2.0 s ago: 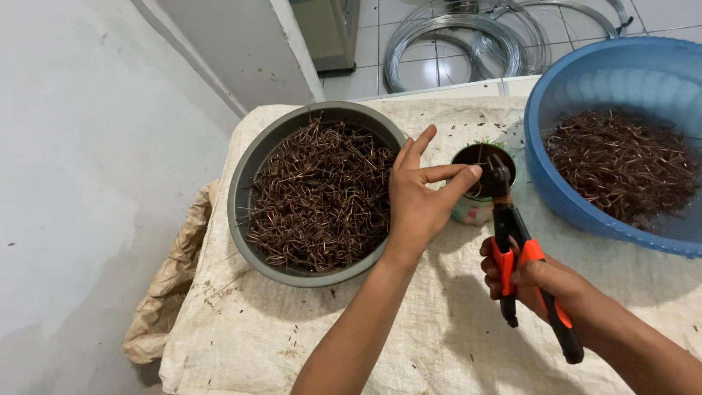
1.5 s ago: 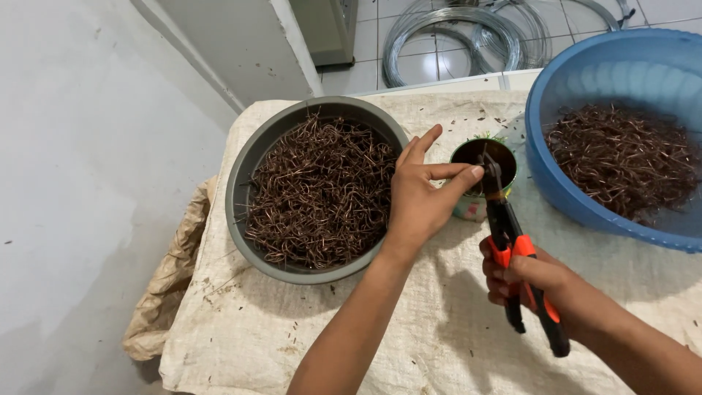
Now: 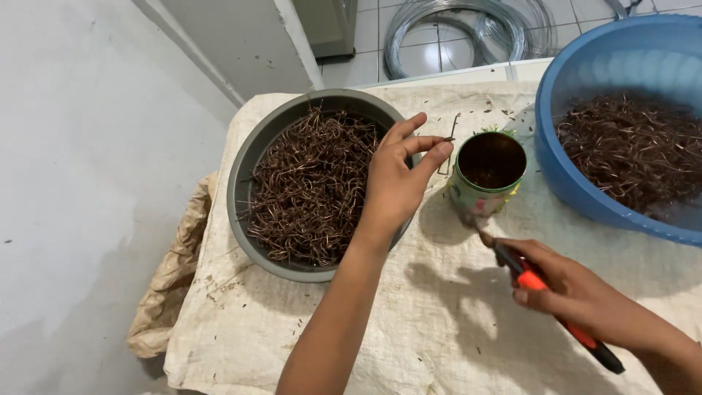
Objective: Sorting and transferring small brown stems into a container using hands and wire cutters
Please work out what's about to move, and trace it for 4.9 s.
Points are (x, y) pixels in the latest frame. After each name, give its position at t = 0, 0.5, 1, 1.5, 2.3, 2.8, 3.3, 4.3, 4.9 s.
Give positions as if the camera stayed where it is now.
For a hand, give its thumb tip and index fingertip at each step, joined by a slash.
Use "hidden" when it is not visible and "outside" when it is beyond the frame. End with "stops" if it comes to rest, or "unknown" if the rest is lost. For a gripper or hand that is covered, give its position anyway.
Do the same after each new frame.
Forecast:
orange and black wire cutters: (526, 276) (511, 260) stops
small brown wire piece: (451, 140) (476, 146) (580, 161) (632, 146) hidden hidden hidden hidden hidden
left hand: (448, 146)/(449, 143) (469, 153)/(467, 147) (560, 138)/(551, 173) (631, 131)/(604, 155) (510, 144)/(505, 142) (362, 209)/(351, 205) (346, 208)/(344, 204) (343, 207)/(343, 202) (340, 191)/(335, 185)
right hand: (509, 284)/(485, 242) (505, 295)/(515, 240) (613, 179)/(635, 152) (686, 164)/outside (632, 125)/(629, 101) (386, 211)/(381, 199) (368, 203)/(368, 190) (359, 190)/(352, 176) (352, 185)/(348, 170)

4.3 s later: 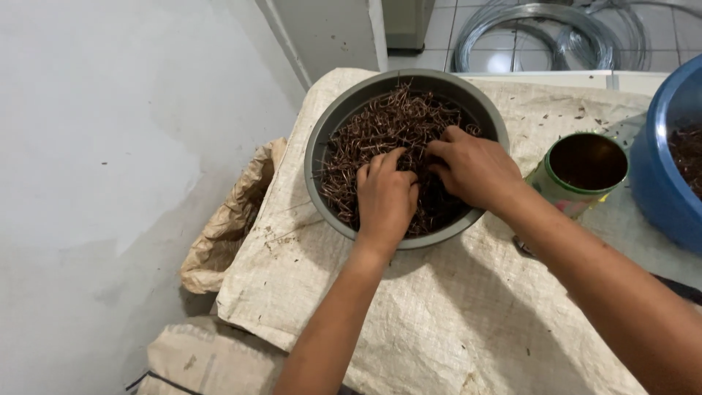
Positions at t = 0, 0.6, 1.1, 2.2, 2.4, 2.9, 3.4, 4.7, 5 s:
orange and black wire cutters: (574, 276) (574, 276) (574, 276) (574, 276) (574, 276) (574, 276) (574, 276) (574, 276) (587, 282)
small brown wire piece: hidden (424, 156) (430, 165) (432, 160) (434, 160) (431, 164) (427, 163) (522, 166) (538, 166)
left hand: (417, 184)/(417, 180) (429, 163)/(424, 157) (434, 169)/(428, 162) (428, 158)/(423, 153) (432, 163)/(423, 158) (430, 166)/(427, 163) (423, 164)/(423, 160) (523, 177)/(517, 180) (536, 173)/(532, 180)
right hand: (437, 170)/(431, 156) (433, 163)/(430, 149) (435, 174)/(426, 168) (437, 161)/(435, 154) (439, 158)/(440, 153) (437, 163)/(436, 160) (435, 161)/(434, 157) (573, 331)/(609, 238) (596, 334)/(632, 271)

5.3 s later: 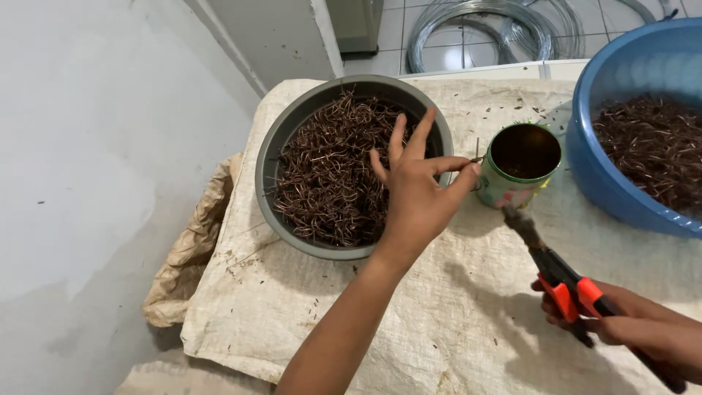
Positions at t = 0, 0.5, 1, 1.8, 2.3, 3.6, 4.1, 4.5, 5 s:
orange and black wire cutters: (560, 276) (550, 226) (541, 217) (534, 218) (528, 215) (524, 256) (520, 261) stops
small brown wire piece: (477, 159) (503, 151) (505, 148) (523, 146) (523, 145) (497, 124) hidden hidden hidden
left hand: (479, 167)/(478, 171) (505, 160)/(503, 165) (507, 155)/(505, 161) (513, 156)/(508, 176) (509, 155)/(508, 168) (493, 133)/(491, 136) (609, 94)/(596, 127) (654, 116)/(638, 144) (662, 130)/outside
right hand: (580, 308)/(541, 288) (560, 274)/(511, 249) (540, 261)/(514, 248) (525, 269)/(518, 257) (518, 267)/(514, 255) (523, 279)/(531, 234) (654, 132)/(663, 99) outside outside

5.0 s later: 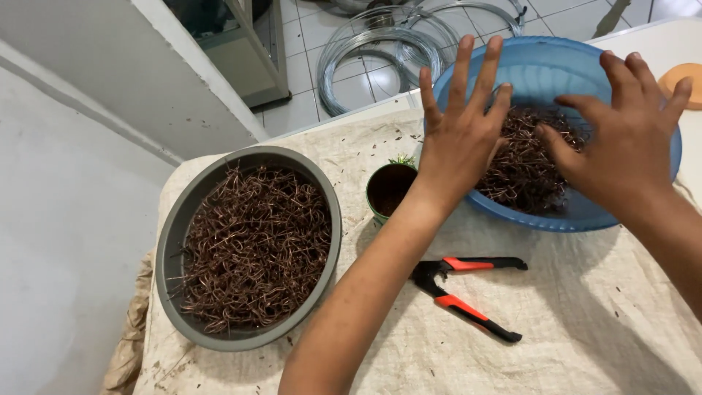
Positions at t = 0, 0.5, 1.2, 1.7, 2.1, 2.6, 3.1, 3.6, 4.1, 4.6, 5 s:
small brown wire piece: hidden hidden hidden hidden hidden (268, 216) (276, 210) (278, 214) (277, 221) (290, 216) (328, 212)
left hand: (499, 139)/(503, 91) (480, 153)/(465, 154) (282, 265)/(278, 257) (275, 265)/(272, 258) (279, 263)/(276, 257) (276, 254)/(267, 243) (247, 236)/(242, 224) (273, 233)/(270, 227) (281, 232)/(280, 225) (292, 222)/(294, 223) (324, 219)/(331, 217)
right hand: (543, 130)/(561, 99) (528, 137)/(528, 112) (311, 251)/(306, 243) (300, 255)/(304, 244) (282, 255)/(286, 237) (266, 217)/(268, 209) (277, 211)/(274, 197) (281, 218)/(266, 190) (279, 220)/(263, 194) (356, 257)/(352, 246) (462, 327)/(471, 249)

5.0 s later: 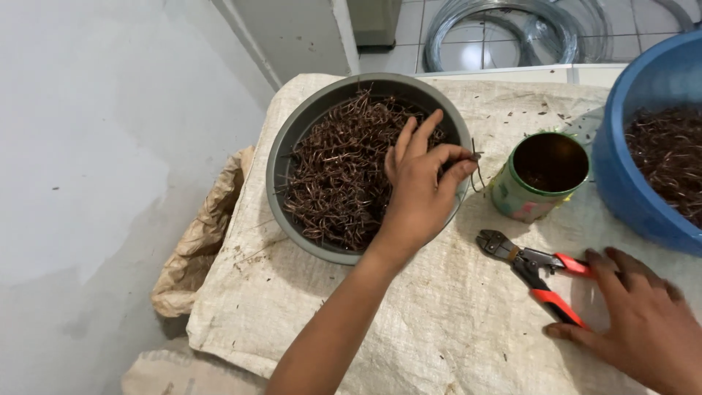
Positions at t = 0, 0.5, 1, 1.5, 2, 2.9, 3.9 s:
orange and black wire cutters: (540, 272) (591, 289) (582, 255) (571, 253) (568, 244) (562, 251) (552, 278)
small brown wire piece: (476, 160) (505, 165) (543, 176) (546, 178) (546, 169) (531, 151) (565, 150)
left hand: (472, 165)/(475, 166) (505, 177)/(501, 177) (544, 187)/(538, 193) (548, 189)/(540, 195) (543, 177)/(538, 181) (528, 158)/(526, 159) (563, 155)/(551, 157)
right hand: (549, 327)/(589, 255) (623, 345)/(571, 293) (579, 303)/(551, 270) (569, 299)/(539, 265) (564, 304)/(553, 283) (566, 300)/(512, 260) (585, 264)/(597, 234)

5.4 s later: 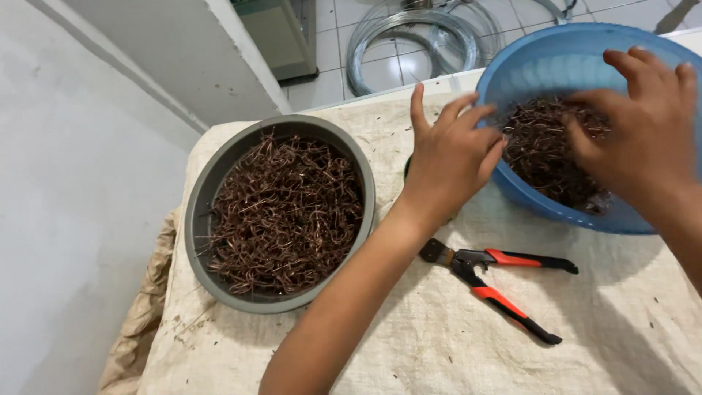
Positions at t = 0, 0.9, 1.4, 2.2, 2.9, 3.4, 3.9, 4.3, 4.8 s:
orange and black wire cutters: (476, 268) (476, 268) (476, 268) (476, 268) (476, 268) (476, 268) (476, 268) (476, 268) (502, 277)
small brown wire piece: hidden hidden hidden (298, 185) (300, 187) (322, 178) (363, 177) (384, 175) (402, 176)
left hand: (505, 144)/(497, 150) (295, 237)/(290, 229) (296, 227)/(297, 223) (291, 222)/(281, 208) (305, 196)/(302, 185) (323, 190)/(323, 176) (362, 185)/(360, 169) (382, 185)/(384, 173) (399, 186)/(402, 181)
right hand: (569, 120)/(574, 95) (318, 243)/(310, 225) (316, 247)/(311, 232) (298, 181)/(300, 175) (302, 184)/(298, 177) (326, 175)/(319, 171) (404, 203)/(402, 184) (487, 322)/(501, 231) (525, 303)/(497, 295)

